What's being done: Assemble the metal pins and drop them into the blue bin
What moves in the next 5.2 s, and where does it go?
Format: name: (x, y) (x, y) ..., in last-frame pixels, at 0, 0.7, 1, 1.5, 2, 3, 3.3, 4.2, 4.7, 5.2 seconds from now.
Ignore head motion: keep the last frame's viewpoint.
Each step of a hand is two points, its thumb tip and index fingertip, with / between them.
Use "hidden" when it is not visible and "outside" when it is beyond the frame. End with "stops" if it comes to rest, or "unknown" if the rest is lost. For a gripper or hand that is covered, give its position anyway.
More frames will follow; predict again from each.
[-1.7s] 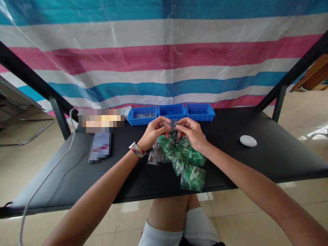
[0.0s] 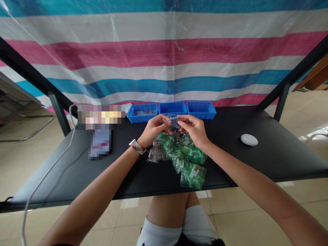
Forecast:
small clear bag of metal pins: (173, 122) (172, 121) (171, 124) (164, 111) (144, 110) (140, 109) stops
small bag of green parts: hidden hidden hidden hidden hidden (166, 128) (168, 126) (173, 121) stops
left hand: (173, 124)/(170, 123) (170, 119)/(168, 123) (167, 118)/(168, 125) (160, 113)/(159, 114) (136, 105)/(138, 107) (163, 129)/(168, 125) (166, 125)/(168, 122) (171, 126)/(168, 124) (171, 123)/(168, 124) (171, 124)/(168, 114)
right hand: (178, 121)/(178, 117) (177, 123)/(177, 122) (178, 125)/(175, 125) (179, 126)/(174, 124) (172, 136)/(166, 133) (171, 137)/(167, 130) (174, 131)/(166, 124) (179, 121)/(180, 121) (178, 121)/(179, 121) (179, 121)/(177, 121)

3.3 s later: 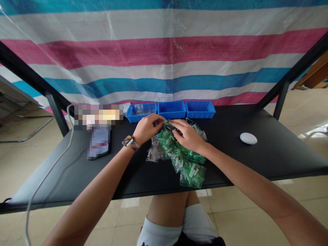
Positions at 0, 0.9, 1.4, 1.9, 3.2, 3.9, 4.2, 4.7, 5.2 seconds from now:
small bag of green parts: (167, 125) (172, 120) (172, 121) (171, 122) (172, 121) (198, 106) (193, 109) stops
left hand: (164, 124)/(166, 121) (170, 125)/(167, 124) (169, 122)/(167, 123) (169, 123)/(167, 114) (170, 124)/(167, 120) (166, 122)/(166, 121) (165, 122)/(166, 121) (166, 127)/(169, 126) (166, 128)/(170, 127)
right hand: (173, 130)/(165, 123) (178, 120)/(178, 121) (177, 120)/(177, 120) (177, 121)/(176, 121) (175, 123)/(178, 120) (202, 104)/(203, 102) (200, 108)/(198, 108) (171, 138)/(167, 136) (173, 135)/(172, 135)

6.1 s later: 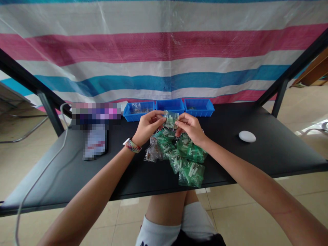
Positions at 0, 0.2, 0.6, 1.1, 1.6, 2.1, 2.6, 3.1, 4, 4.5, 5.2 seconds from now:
small bag of green parts: (171, 120) (171, 120) (171, 121) (172, 121) (172, 121) (171, 119) (179, 109) (192, 109) stops
small bag of green parts: (192, 130) (192, 130) (192, 130) (192, 130) (192, 130) (192, 130) (192, 130) (192, 130) (192, 131) (192, 124) (168, 126)
left hand: (168, 120)/(166, 116) (168, 120)/(165, 117) (169, 120)/(165, 120) (166, 119)/(167, 118) (170, 123)/(167, 120) (168, 120)/(166, 119) (164, 119)/(166, 111) (165, 121)/(165, 117) (168, 127)/(170, 127) (168, 127)/(170, 127) (172, 124)/(169, 123)
right hand: (173, 121)/(179, 123) (173, 121)/(179, 122) (175, 120)/(179, 122) (179, 117)/(178, 119) (177, 120)/(178, 115) (178, 118)/(176, 118) (190, 108)/(186, 109) (203, 105)/(199, 102) (196, 125)/(193, 126) (197, 117)/(198, 116) (176, 122)/(178, 122)

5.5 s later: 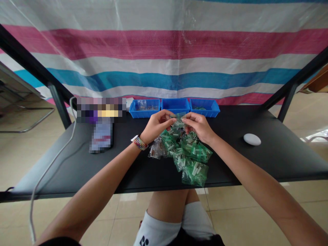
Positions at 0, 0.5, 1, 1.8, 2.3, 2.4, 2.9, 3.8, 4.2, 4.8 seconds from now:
small bag of green parts: (178, 122) (177, 122) (178, 117) (178, 118) (179, 120) (179, 119) (200, 103) (202, 108) stops
left hand: (178, 121)/(175, 119) (177, 121)/(173, 119) (175, 120)/(172, 120) (177, 121)/(172, 121) (178, 123)/(173, 122) (178, 123)/(174, 121) (171, 119)/(171, 119) (171, 121)/(172, 121) stops
right hand: (182, 120)/(183, 121) (180, 121)/(182, 121) (188, 113)/(182, 115) (182, 118)/(184, 108) (181, 119)/(181, 119) (181, 119)/(182, 119) (204, 104)/(202, 100) (195, 119)/(189, 118) (190, 120)/(188, 121) (190, 122)/(188, 119)

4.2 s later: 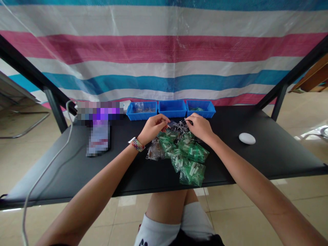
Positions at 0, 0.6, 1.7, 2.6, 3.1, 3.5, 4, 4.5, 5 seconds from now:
thin metal pin: hidden (184, 121) (175, 123) (175, 122) (174, 122) (174, 121) (174, 121) (172, 121) (152, 108)
left hand: (169, 123)/(170, 123) (169, 123)/(170, 123) (174, 121)/(169, 127) (174, 124)/(170, 123) (173, 122)/(170, 123) (172, 119)/(169, 125) (173, 122)/(170, 122) (172, 119)/(168, 124) (152, 107)/(151, 111)
right hand: (187, 121)/(185, 122) (187, 123)/(185, 121) (177, 126)/(179, 125) (178, 121)/(180, 124) (179, 120)/(180, 125) (178, 122)/(180, 125) (178, 121)/(180, 125) (178, 120)/(179, 126) (182, 116)/(183, 122)

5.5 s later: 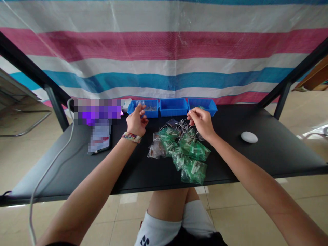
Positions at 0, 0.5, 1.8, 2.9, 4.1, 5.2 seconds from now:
thin metal pin: hidden hidden (183, 120) (176, 120) (177, 121) (142, 105)
left hand: (143, 102)/(144, 106) (146, 104)/(146, 111) (149, 107)/(149, 113) (175, 121)/(172, 122) (175, 124)/(172, 123) (142, 102)/(142, 106)
right hand: (188, 111)/(188, 117) (186, 123)/(180, 120) (186, 122)/(182, 122) (178, 122)/(178, 119) (181, 118)/(181, 119) (180, 128)/(176, 128)

